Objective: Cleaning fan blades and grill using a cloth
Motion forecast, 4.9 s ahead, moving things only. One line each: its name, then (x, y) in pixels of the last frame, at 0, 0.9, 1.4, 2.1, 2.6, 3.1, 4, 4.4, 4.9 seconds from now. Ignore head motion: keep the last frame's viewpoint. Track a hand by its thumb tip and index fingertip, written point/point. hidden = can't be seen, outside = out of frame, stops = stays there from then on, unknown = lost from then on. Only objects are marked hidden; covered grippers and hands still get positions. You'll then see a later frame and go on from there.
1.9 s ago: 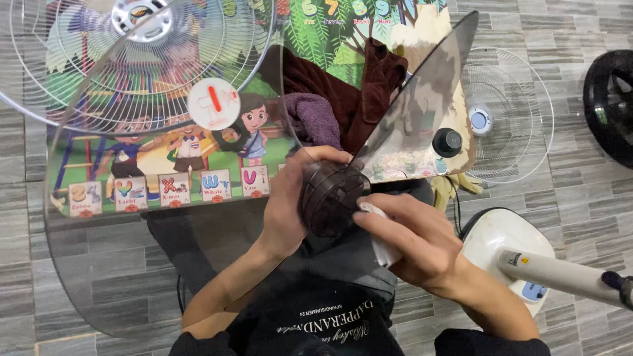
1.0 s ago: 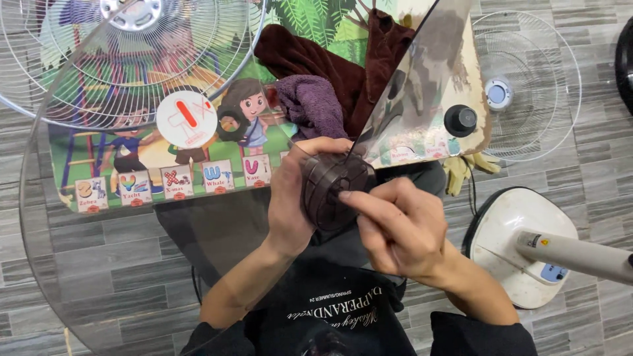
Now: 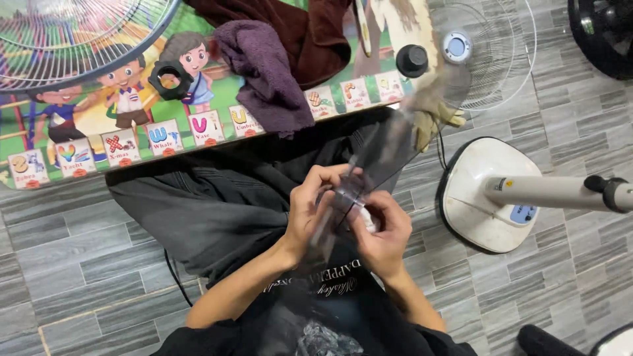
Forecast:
translucent gray fan blade: (346, 198) (341, 210) (341, 207) (344, 212) stops
white tissue: (367, 219) (362, 220) (374, 223) (369, 218) (372, 221) (362, 224) stops
left hand: (335, 192)/(343, 189) (319, 188)/(341, 196) (329, 194)/(338, 189) (310, 193)/(315, 193) (315, 195)/(321, 200) (312, 194)/(320, 200) (329, 208)/(327, 203) (326, 214)/(329, 207) (331, 209)/(334, 211)
right hand: (350, 209)/(360, 204) (344, 219)/(356, 207) (393, 221)/(375, 193) (386, 210)/(372, 197) (354, 220)/(355, 209) (369, 219)/(348, 210) (348, 215)/(347, 213) (348, 219)/(350, 217) (355, 218)/(355, 217)

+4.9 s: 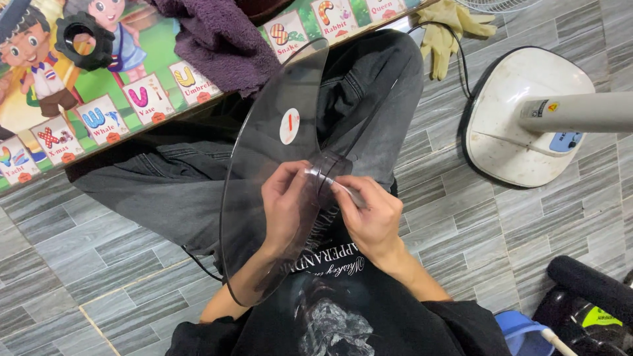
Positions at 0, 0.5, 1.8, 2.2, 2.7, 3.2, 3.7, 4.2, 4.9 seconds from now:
translucent gray fan blade: (326, 176) (328, 177) (342, 179) (345, 179) (349, 193) (352, 190) (361, 185) (361, 188) (364, 192)
white tissue: (348, 194) (346, 193) (359, 197) (367, 196) (378, 206) hidden hidden hidden hidden
left hand: (311, 172)/(316, 174) (307, 173)/(313, 178) (323, 180)/(326, 176) (323, 184)/(324, 176) (329, 182)/(332, 178) (329, 179)/(330, 176) (342, 185)/(338, 178) (345, 182)/(342, 173) (349, 183)/(344, 175)
right hand: (338, 183)/(338, 182) (338, 184)/(337, 182) (348, 185)/(347, 183) (353, 191)/(353, 188) (363, 186)/(361, 186) (368, 190)/(369, 189) (363, 194)/(370, 181) (365, 186)/(365, 182) (372, 185)/(369, 184)

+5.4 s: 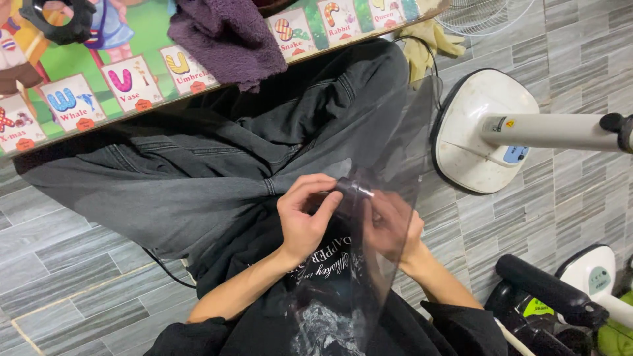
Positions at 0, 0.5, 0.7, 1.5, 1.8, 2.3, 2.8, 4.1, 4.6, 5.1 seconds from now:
translucent gray fan blade: (354, 198) (352, 197) (351, 196) (366, 192) (363, 191) (356, 194) (353, 195) (346, 185) (337, 182) (438, 180)
white tissue: hidden hidden hidden hidden (380, 212) hidden hidden hidden (399, 214) (450, 236)
left hand: (342, 195)/(337, 186) (339, 192)/(333, 183) (341, 191)/(335, 182) (351, 195)/(344, 187) (348, 192)/(343, 185) (346, 192)/(340, 183) (344, 187)/(338, 179) (338, 189)/(331, 184) (328, 185)/(323, 155) (432, 178)/(434, 159)
right hand: (361, 199)/(361, 196) (361, 196)/(364, 212) (364, 183)/(373, 210) (378, 195)/(378, 211) (363, 214)/(380, 187) (369, 186)/(363, 193) (371, 194)/(364, 188) (366, 195)/(365, 186) (399, 191)/(388, 195) (476, 265)/(448, 197)

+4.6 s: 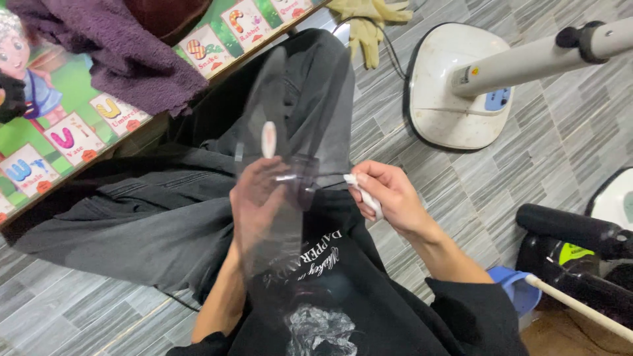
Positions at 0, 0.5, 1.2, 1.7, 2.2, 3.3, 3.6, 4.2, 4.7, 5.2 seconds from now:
translucent gray fan blade: (299, 182) (385, 154) (421, 156) (341, 200) (312, 199) (199, 257) (200, 243) (225, 222) (213, 216) (207, 224)
white tissue: (366, 196) (415, 205) (435, 197) (374, 189) hidden (276, 254) (295, 249) (293, 231) (297, 219) (257, 225)
left hand: (291, 187)/(278, 160) (375, 154)/(371, 135) (311, 188)/(286, 158) (263, 195)/(311, 153) (318, 240)/(304, 166) (145, 293)/(208, 204) (152, 283)/(204, 190) (210, 256)/(212, 175) (187, 251)/(199, 167) (144, 262)/(210, 160)
right hand: (359, 175)/(351, 181) (440, 227)/(409, 167) (441, 192)/(438, 158) (380, 192)/(343, 168) (350, 211)/(315, 197) (284, 254)/(267, 255) (293, 247)/(287, 243) (284, 227)/(271, 223) (285, 199)/(283, 211) (269, 225)/(248, 231)

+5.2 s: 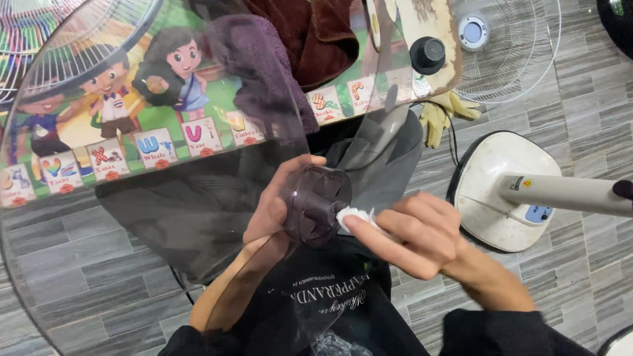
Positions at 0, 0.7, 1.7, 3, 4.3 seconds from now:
white tissue: (355, 219) (369, 220) (350, 216) (345, 221) (341, 218)
left hand: (278, 214)/(323, 158) (286, 198)/(315, 150) (285, 204)/(322, 158) (290, 192)/(317, 145) (285, 192)/(325, 149)
right hand: (366, 222)/(346, 221) (352, 226)/(345, 213) (359, 226)/(348, 220) (365, 244)/(342, 235) (372, 242)/(342, 217)

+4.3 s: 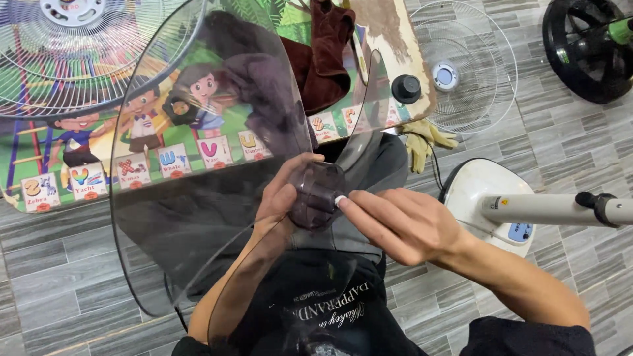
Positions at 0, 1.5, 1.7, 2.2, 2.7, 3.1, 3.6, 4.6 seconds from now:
translucent gray fan blade: (316, 195) (305, 187) (310, 186) (303, 187) (302, 199) (47, 259) (55, 246) (171, 151)
white tissue: (340, 201) (331, 200) (355, 192) (398, 181) (347, 215) (435, 92) (336, 92) (303, 86)
purple cloth: (267, 97) (267, 97) (267, 97) (267, 97) (267, 97) (267, 97) (267, 97) (249, 69)
left hand: (293, 188)/(323, 156) (300, 199)/(305, 154) (304, 199)/(296, 174) (286, 217)/(295, 153) (255, 183)/(299, 150) outside/(45, 199) outside/(51, 196) (119, 139)/(158, 127)
right hand: (366, 215)/(341, 202) (341, 197)/(327, 193) (345, 195)/(336, 196) (389, 178)/(385, 174) (365, 219)/(346, 221) (435, 100)/(435, 82) (334, 102)/(336, 80) (276, 90)/(276, 28)

